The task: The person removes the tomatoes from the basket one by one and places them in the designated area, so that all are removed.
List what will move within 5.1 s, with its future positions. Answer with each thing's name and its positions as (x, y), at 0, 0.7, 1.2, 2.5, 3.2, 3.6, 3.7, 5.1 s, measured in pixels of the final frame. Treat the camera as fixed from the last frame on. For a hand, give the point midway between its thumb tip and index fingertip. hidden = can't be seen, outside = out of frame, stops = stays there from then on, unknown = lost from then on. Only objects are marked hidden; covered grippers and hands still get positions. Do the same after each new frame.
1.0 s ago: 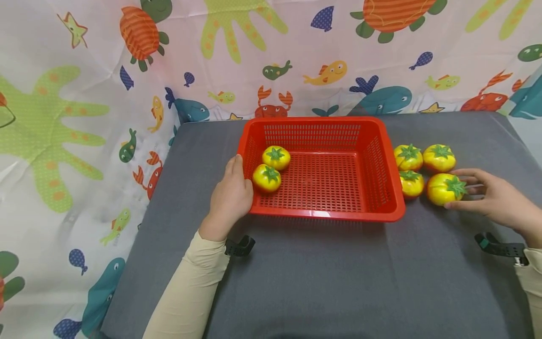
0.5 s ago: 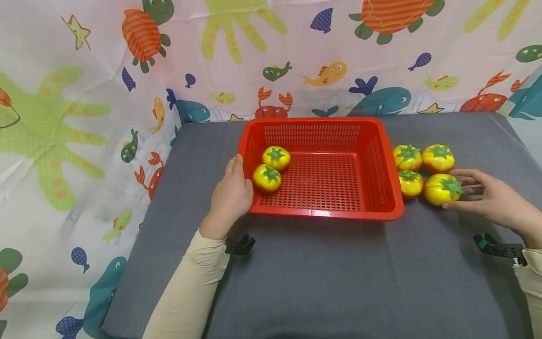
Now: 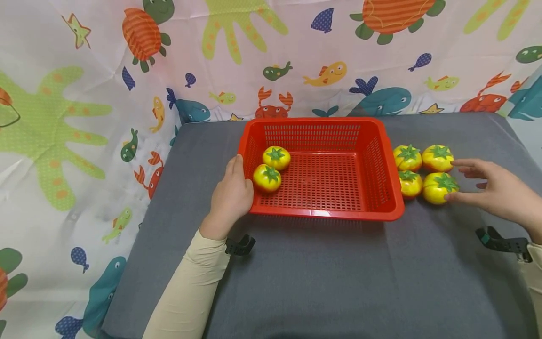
right hand: (448, 181) (412, 158) (386, 145) (307, 142) (274, 157) (271, 170) (270, 173) (267, 182)

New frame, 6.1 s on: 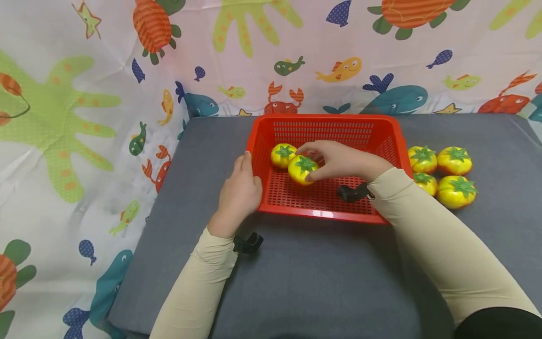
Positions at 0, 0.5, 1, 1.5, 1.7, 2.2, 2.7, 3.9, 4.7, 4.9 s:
yellow tomato with green top: (302, 169) (314, 168) (332, 160) (362, 161) (380, 165) (425, 178) (451, 196) (433, 219) (427, 221) (427, 221)
right hand: (303, 168) (314, 166) (330, 159) (361, 158) (379, 162) (423, 174) (445, 191) (429, 215) (438, 200) (439, 186)

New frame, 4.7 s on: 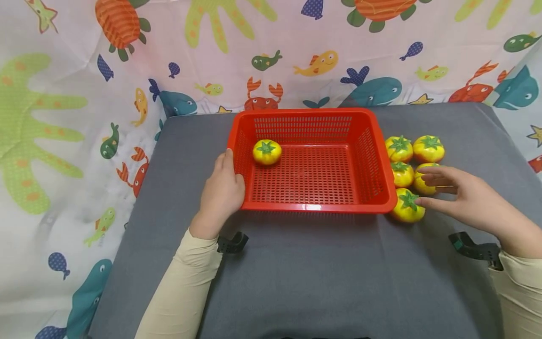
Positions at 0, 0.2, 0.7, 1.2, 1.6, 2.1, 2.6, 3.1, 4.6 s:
yellow tomato with green top: (267, 152) (267, 152) (267, 152) (267, 152) (267, 152) (267, 152) (265, 153) (265, 152) (298, 145)
right hand: (414, 188) (415, 174) (379, 149) (333, 137) (302, 137) (276, 142) (265, 149) (263, 153) (296, 146)

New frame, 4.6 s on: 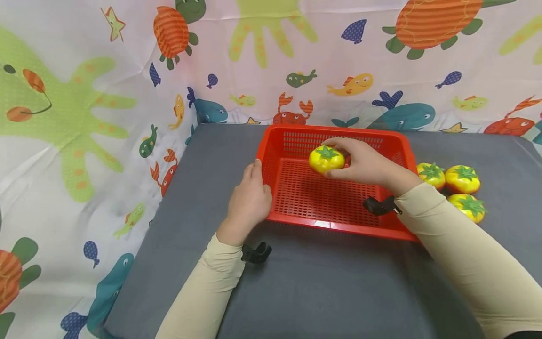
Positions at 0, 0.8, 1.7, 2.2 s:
yellow tomato with green top: (326, 160) (384, 170) (458, 203) (486, 228)
right hand: (325, 161) (381, 171) (451, 201) (487, 228)

